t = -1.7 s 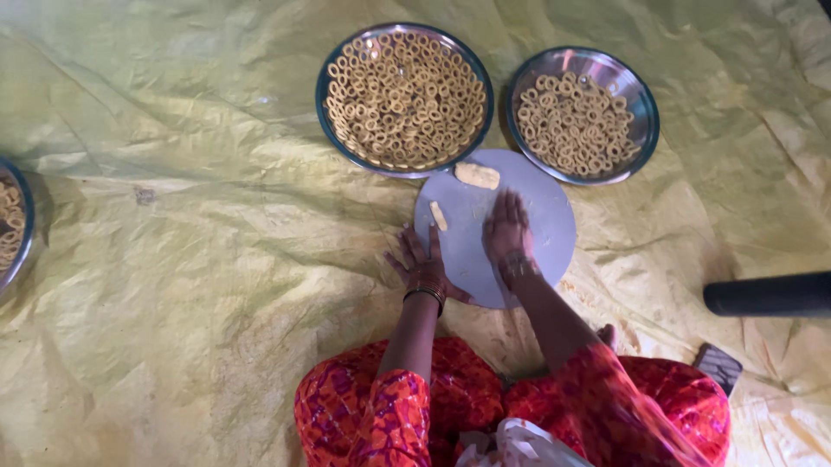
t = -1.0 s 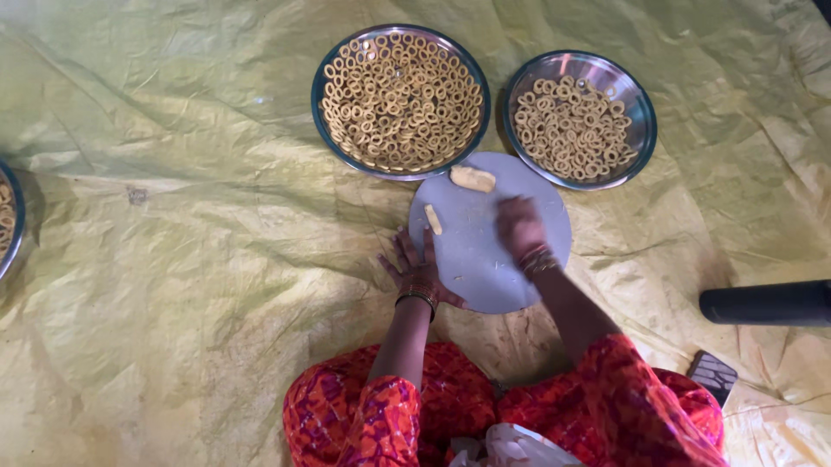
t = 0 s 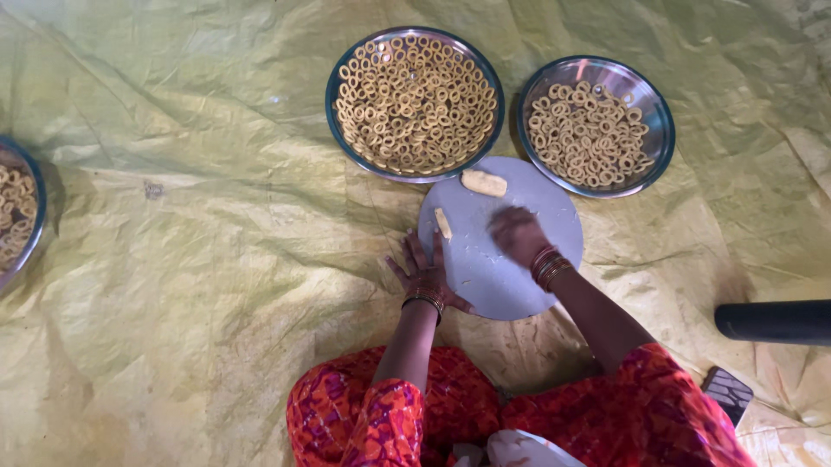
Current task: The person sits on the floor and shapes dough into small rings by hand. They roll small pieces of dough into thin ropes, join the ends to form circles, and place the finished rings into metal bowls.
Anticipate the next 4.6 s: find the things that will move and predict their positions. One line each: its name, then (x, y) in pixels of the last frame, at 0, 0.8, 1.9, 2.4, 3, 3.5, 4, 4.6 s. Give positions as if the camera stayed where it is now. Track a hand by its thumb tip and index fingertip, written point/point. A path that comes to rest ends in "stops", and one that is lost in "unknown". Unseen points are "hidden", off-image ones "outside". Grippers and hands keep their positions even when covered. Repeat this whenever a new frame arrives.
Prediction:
left hand: (473, 314)/(434, 229) (473, 316)/(434, 230) (475, 314)/(435, 229) (474, 313)/(437, 227) (473, 310)/(434, 226) (470, 308)/(433, 225) (470, 310)/(435, 226) (475, 296)/(435, 226)
right hand: (506, 220)/(501, 211) (554, 189)/(550, 194) (523, 206)/(519, 206) (498, 230)/(488, 225) (489, 284)/(489, 250) (469, 273)/(471, 239) (497, 269)/(495, 238) (537, 228)/(575, 214)

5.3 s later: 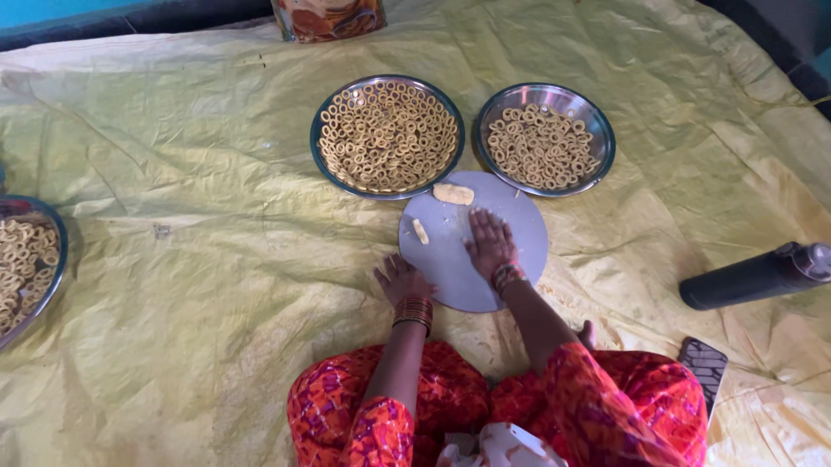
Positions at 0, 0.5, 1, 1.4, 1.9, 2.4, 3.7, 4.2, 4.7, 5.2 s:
small strip of dough: (421, 231) (421, 231) (462, 226) hidden hidden hidden hidden hidden (485, 273) (482, 230)
left hand: (434, 288)/(401, 255) (434, 286)/(407, 259) (435, 285)/(403, 243) (439, 283)/(396, 222) (435, 259)/(404, 230) (414, 262)/(401, 247) stops
right hand: (468, 240)/(475, 210) (468, 246)/(485, 224) (468, 247)/(461, 223) (452, 263)/(483, 239) (446, 249)/(474, 226) (466, 228)/(477, 205) (464, 212)/(496, 181) (467, 231)/(489, 194) (462, 302)/(482, 259) (453, 236)/(476, 198)

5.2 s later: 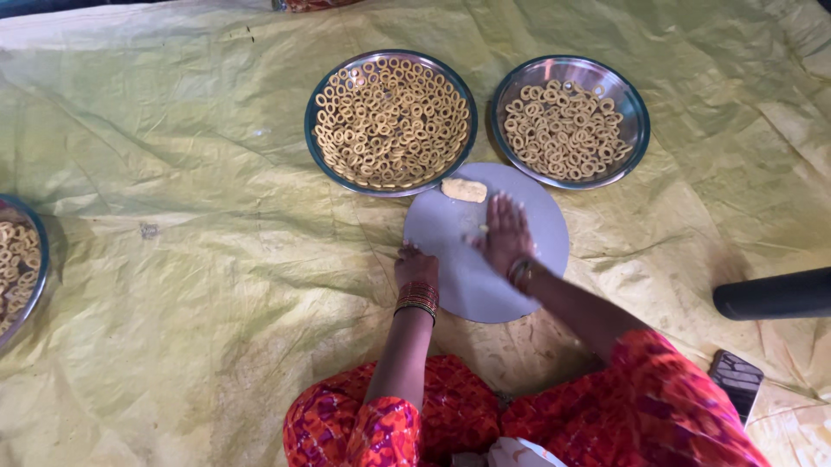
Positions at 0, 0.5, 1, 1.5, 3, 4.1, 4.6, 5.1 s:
small strip of dough: (501, 231) (506, 234) (495, 259) (486, 277) (485, 232) (493, 252) (495, 276) (493, 269)
right hand: (468, 237)/(495, 195) (463, 215)/(497, 178) (472, 293)/(493, 242) (462, 318)/(480, 267) (434, 248)/(452, 199) (463, 272)/(481, 222) (470, 322)/(485, 269) (474, 308)/(490, 257)

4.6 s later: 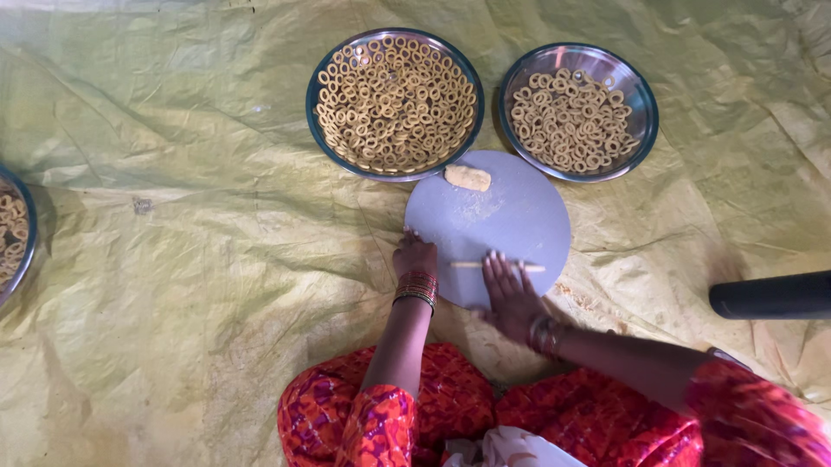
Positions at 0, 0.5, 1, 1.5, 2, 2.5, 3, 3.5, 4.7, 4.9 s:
small strip of dough: (497, 266) (495, 258) (504, 220) (503, 215) (508, 236) (512, 258) (507, 247) (509, 192) (503, 222) (502, 250)
left hand: (422, 250)/(416, 234) (421, 248)/(415, 231) (421, 250)/(416, 233) (422, 247)/(413, 229) (421, 247)/(414, 231) (421, 248)/(414, 228) (422, 247)/(414, 229) (423, 244)/(417, 226) (435, 279)/(427, 234) (434, 274)/(425, 227)
right hand: (471, 310)/(488, 259) (475, 296)/(494, 247) (486, 226)/(516, 182) (492, 211)/(525, 170) (506, 257)/(528, 211) (520, 296)/(539, 248) (514, 280)/(538, 234) (486, 203)/(519, 166) (435, 230)/(451, 189) (439, 292)/(447, 245)

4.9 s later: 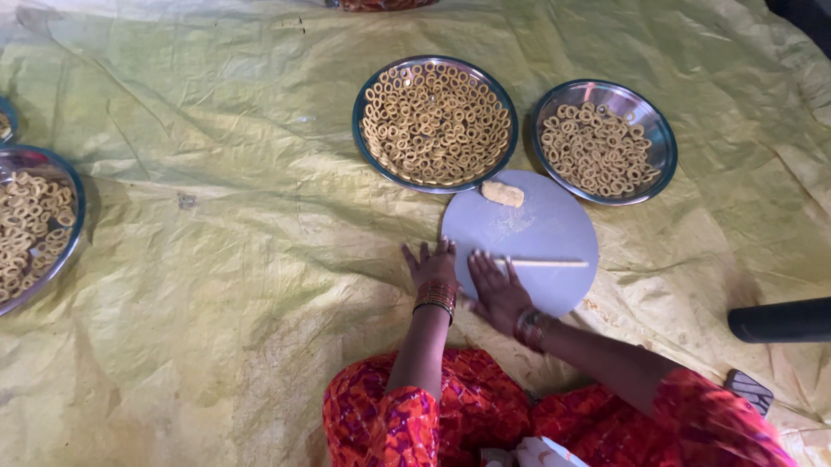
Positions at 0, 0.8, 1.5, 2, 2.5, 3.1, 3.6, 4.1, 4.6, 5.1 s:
small strip of dough: (528, 263) (529, 247) (533, 241) (537, 243) (535, 255) (537, 239) (535, 269) (533, 268) (536, 249) (536, 278)
left hand: (460, 285)/(452, 239) (449, 261)/(445, 247) (446, 258)/(445, 249) (447, 256)/(445, 242) (448, 256)/(447, 241) (448, 258)/(443, 245) (448, 256)/(443, 241) (448, 258)/(445, 242) (445, 263)/(443, 242) (464, 271)/(458, 248)
right hand: (465, 302)/(474, 257) (470, 266)/(486, 222) (478, 246)/(510, 207) (488, 241)/(519, 206) (492, 273)/(513, 233) (500, 255)/(527, 218) (520, 318)/(537, 273) (517, 308)/(540, 264) (517, 275)/(543, 235) (524, 330)/(535, 281)

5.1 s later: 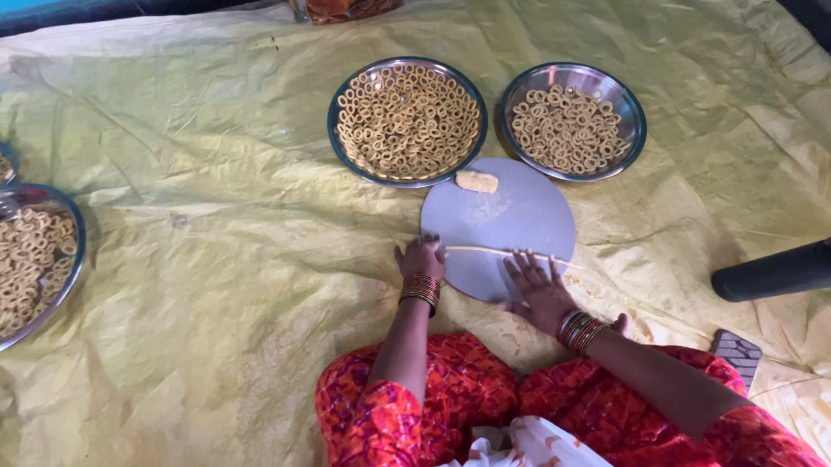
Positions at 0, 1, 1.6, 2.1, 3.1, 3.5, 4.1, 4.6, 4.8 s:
small strip of dough: (510, 254) (496, 232) (493, 241) (500, 271) (495, 247) (500, 229) (501, 230) (494, 239) (500, 221)
left hand: (445, 257)/(437, 236) (402, 238)/(388, 224) (417, 236)/(408, 221) (440, 259)/(441, 250) (428, 238)/(430, 224) (422, 234)/(422, 217) (422, 235)/(421, 215) (419, 240)/(418, 219) (421, 243)/(416, 223)
right hand: (504, 305)/(510, 258) (429, 248)/(450, 209) (425, 267)/(440, 222) (548, 305)/(568, 280) (510, 271)/(522, 233) (440, 240)/(462, 197) (436, 242)/(461, 201) (448, 248)/(467, 210) (473, 219)/(493, 184)

